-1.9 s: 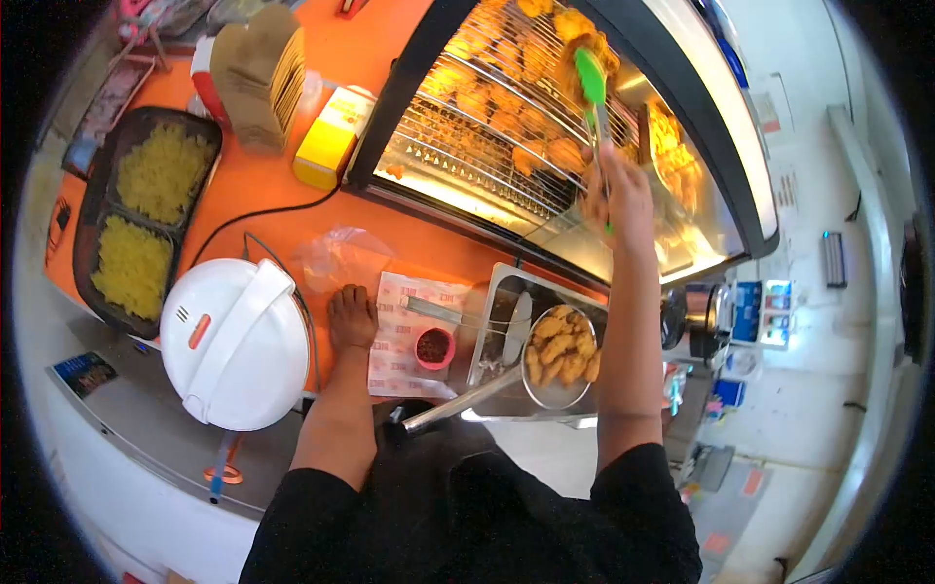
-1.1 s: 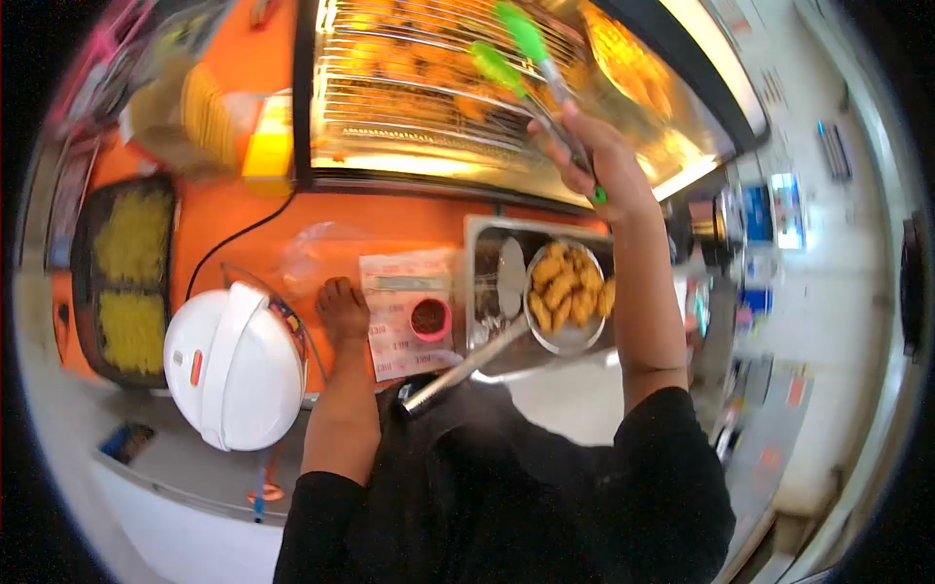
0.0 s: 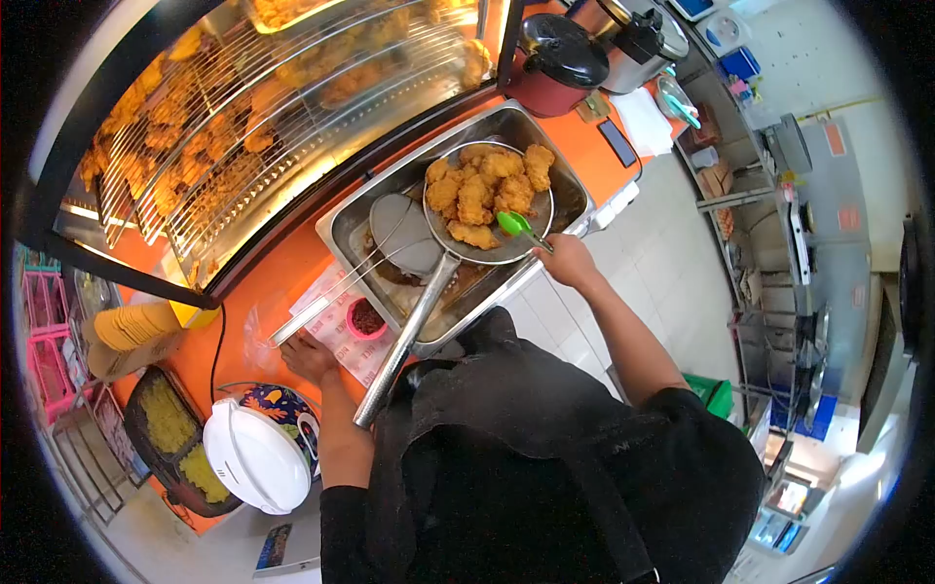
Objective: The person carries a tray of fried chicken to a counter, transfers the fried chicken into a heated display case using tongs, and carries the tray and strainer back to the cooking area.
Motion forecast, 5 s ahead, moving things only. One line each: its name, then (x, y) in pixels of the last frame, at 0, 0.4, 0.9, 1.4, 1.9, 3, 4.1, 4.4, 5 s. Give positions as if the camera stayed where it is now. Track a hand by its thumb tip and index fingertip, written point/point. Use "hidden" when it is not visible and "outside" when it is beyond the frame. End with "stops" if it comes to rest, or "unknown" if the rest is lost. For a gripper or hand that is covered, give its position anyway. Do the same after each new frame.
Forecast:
green-tipped metal tongs: (529, 234) (537, 223) (480, 244) (503, 235) (517, 230) (158, 100) (579, 193) (562, 184) (548, 212)
fried chicken piece: (510, 204) (501, 204) (446, 216) (473, 210) (493, 200) (134, 90) hidden hidden hidden
fried chicken piece: (539, 165) (539, 165) (539, 165) (539, 165) (539, 165) (539, 165) (539, 165) (538, 164) (508, 201)
right hand: (535, 249)/(550, 255) (544, 241)/(558, 247) (478, 264)/(506, 254) (506, 260)/(525, 254) (516, 249)/(533, 251) (158, 87)/(158, 116) (584, 207)/(600, 225) (564, 196)/(572, 207) (554, 232)/(568, 232)

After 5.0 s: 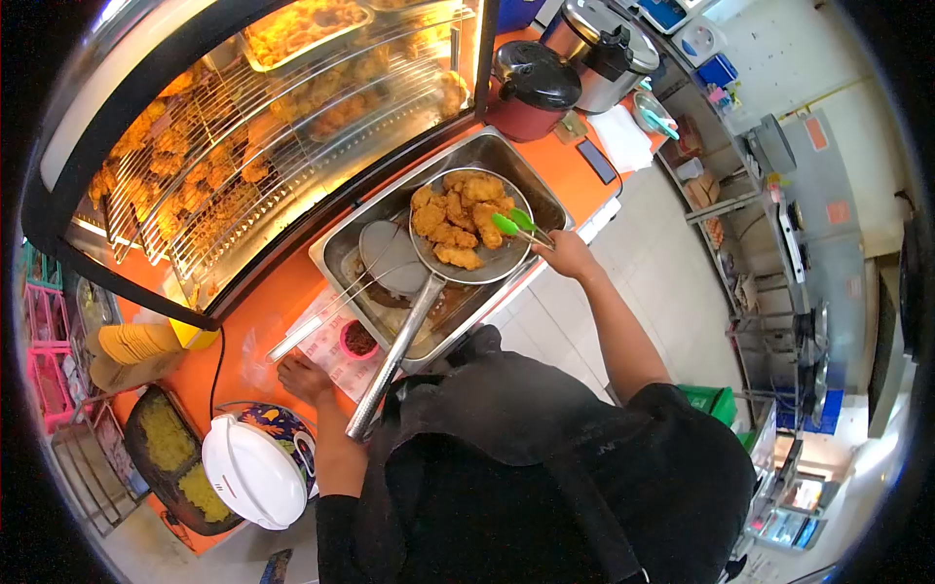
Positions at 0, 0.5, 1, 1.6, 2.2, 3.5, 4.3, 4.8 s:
green-tipped metal tongs: (526, 231) (519, 230) (501, 260) (499, 251) (329, 180) (158, 146) (480, 260) (478, 245)
fried chicken piece: (489, 223) (492, 219) (485, 239) (482, 227) (303, 134) hidden hidden hidden
right hand: (533, 249)/(547, 249) (523, 245)/(543, 252) (509, 276)/(529, 268) (503, 268)/(523, 265) (357, 185)/(353, 205) (153, 135)/(152, 160) (502, 279)/(508, 262) (503, 257)/(505, 246)

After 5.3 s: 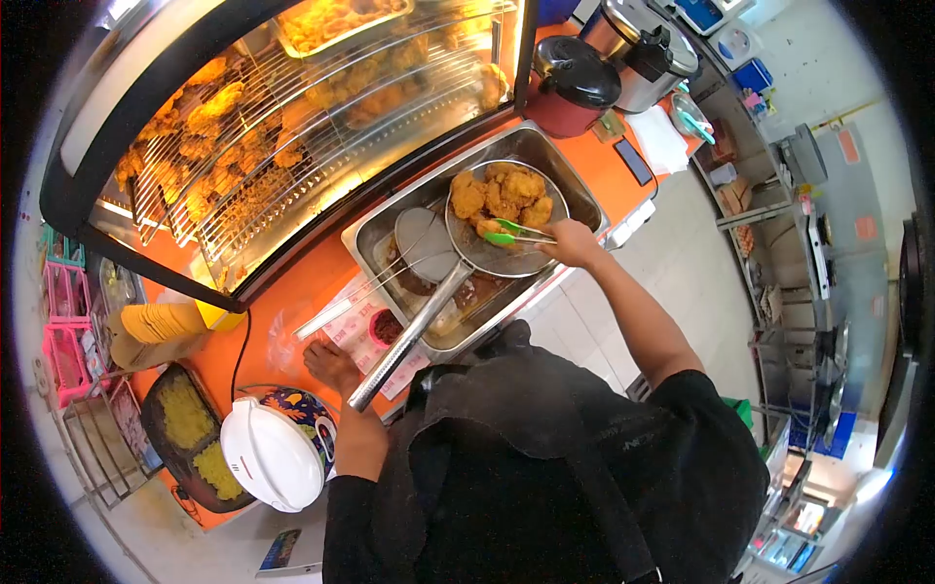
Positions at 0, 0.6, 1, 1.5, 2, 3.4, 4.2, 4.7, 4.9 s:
green-tipped metal tongs: (520, 235) (523, 244) (442, 193) (143, 168) (190, 159) (525, 193) (501, 191) (489, 200) (485, 219)
fried chicken piece: (494, 229) (501, 233) (378, 174) (126, 190) (130, 179) hidden hidden hidden hidden
fried chicken piece: hidden hidden hidden hidden hidden (487, 195) (477, 213) (475, 224) (480, 230)
right hand: (540, 249)/(546, 237) (539, 250)/(551, 254) (469, 211)/(466, 220) (147, 170)/(165, 169) (198, 185)/(226, 145) (555, 207)/(549, 184) (529, 189)/(513, 170) (512, 186)/(499, 174) (508, 198)/(500, 192)

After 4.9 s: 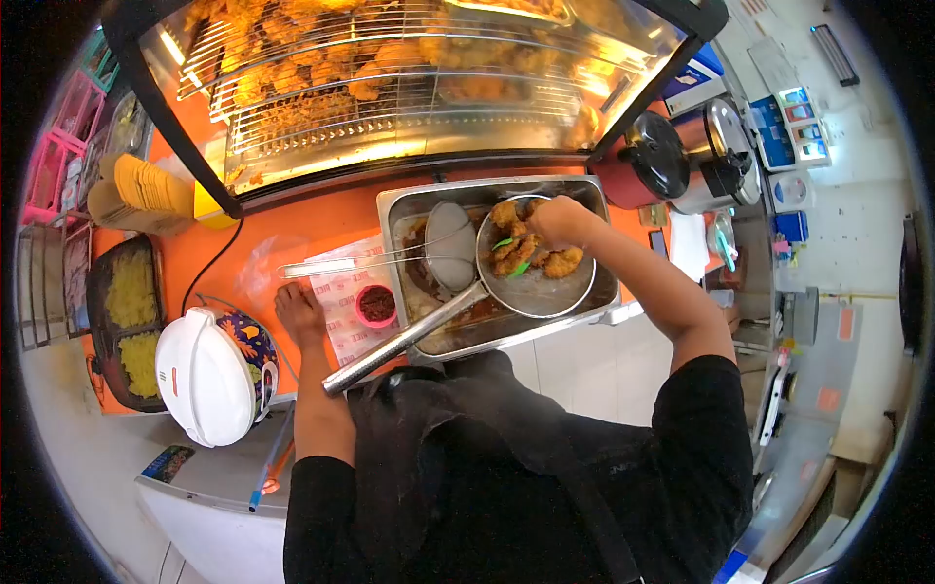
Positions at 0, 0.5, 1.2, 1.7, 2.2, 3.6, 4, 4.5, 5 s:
green-tipped metal tongs: (522, 250) (527, 240) (327, 33) outside (593, 218) (544, 220) (545, 206) (522, 212) (548, 212)
fried chicken piece: (511, 257) (506, 249) (268, 27) outside hidden hidden hidden hidden hidden
right hand: (553, 241)/(547, 231) (555, 238)/(553, 222) (352, 35)/(335, 65) outside (600, 246)/(607, 249) (567, 233)/(568, 213) (573, 211)/(566, 185) (549, 210)/(544, 198) (580, 210)/(583, 195)

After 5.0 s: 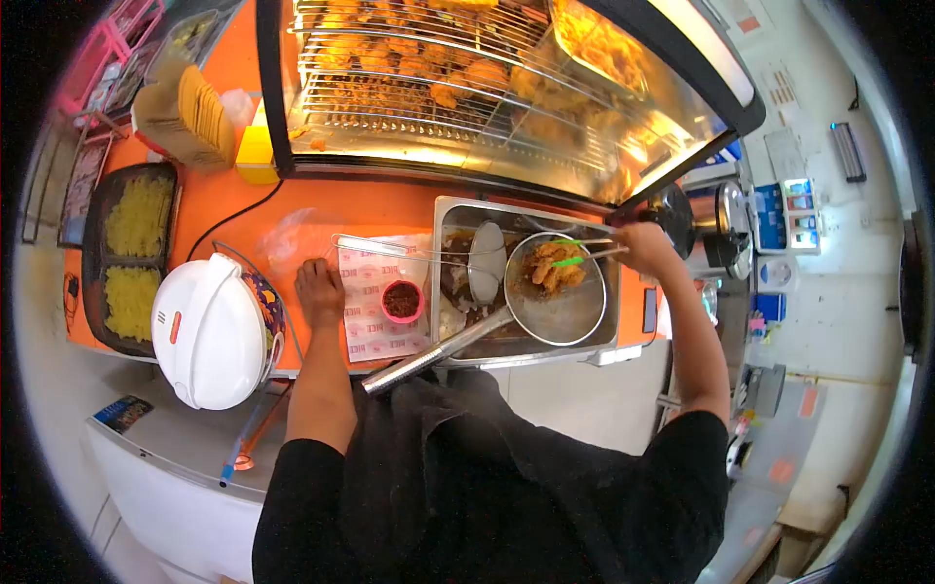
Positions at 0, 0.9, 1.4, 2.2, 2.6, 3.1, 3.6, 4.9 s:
green-tipped metal tongs: (587, 251) (498, 42) (531, 111) (594, 295) (605, 275) (590, 276) (590, 287) (601, 308)
fried chicken piece: (552, 263) outside hidden hidden hidden hidden hidden hidden
fried chicken piece: hidden (565, 261) (565, 261) (565, 261) (565, 261) (562, 272) (560, 282) (578, 275)
right hand: (615, 256)/(619, 244) (519, 53)/(493, 69) (559, 125)/(514, 140) (598, 309)/(604, 318) (612, 298)/(623, 290) (607, 280)/(606, 265) (611, 294)/(612, 284) (612, 327)/(612, 333)

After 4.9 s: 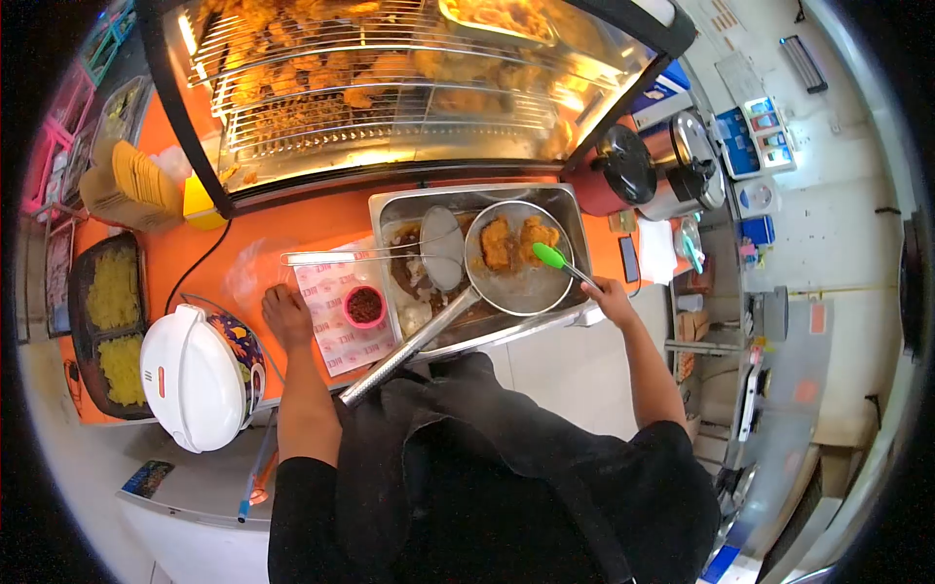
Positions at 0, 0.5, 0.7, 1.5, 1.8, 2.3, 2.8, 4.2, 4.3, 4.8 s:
green-tipped metal tongs: (567, 267) (451, 128) (361, 44) (411, 111) (541, 242) (514, 266) (517, 262) (360, 32) (359, 76) (602, 318)
fried chicken piece: (538, 239) (404, 73) (325, 5) hidden hidden hidden hidden hidden hidden hidden
fried chicken piece: (497, 244) (497, 244) (497, 244) (497, 244) (497, 244) (499, 236) (494, 234) outside outside hidden
left hand: (294, 292)/(285, 290) (287, 294)/(279, 292) (287, 294)/(279, 293) (290, 292)/(281, 291) (294, 291)/(286, 289) (296, 291)/(289, 291) (296, 292)/(289, 293) (289, 296)/(281, 294) (290, 295)/(281, 293) (248, 297)/(258, 294)
right hand: (582, 285)/(585, 290) (482, 162)/(470, 174) (388, 51)/(370, 77) (444, 130)/(413, 152) (551, 262)/(567, 258) (517, 282)/(533, 290) (524, 278)/(526, 299) (375, 35)/(344, 55) (378, 97)/(351, 113) (604, 348)/(591, 352)

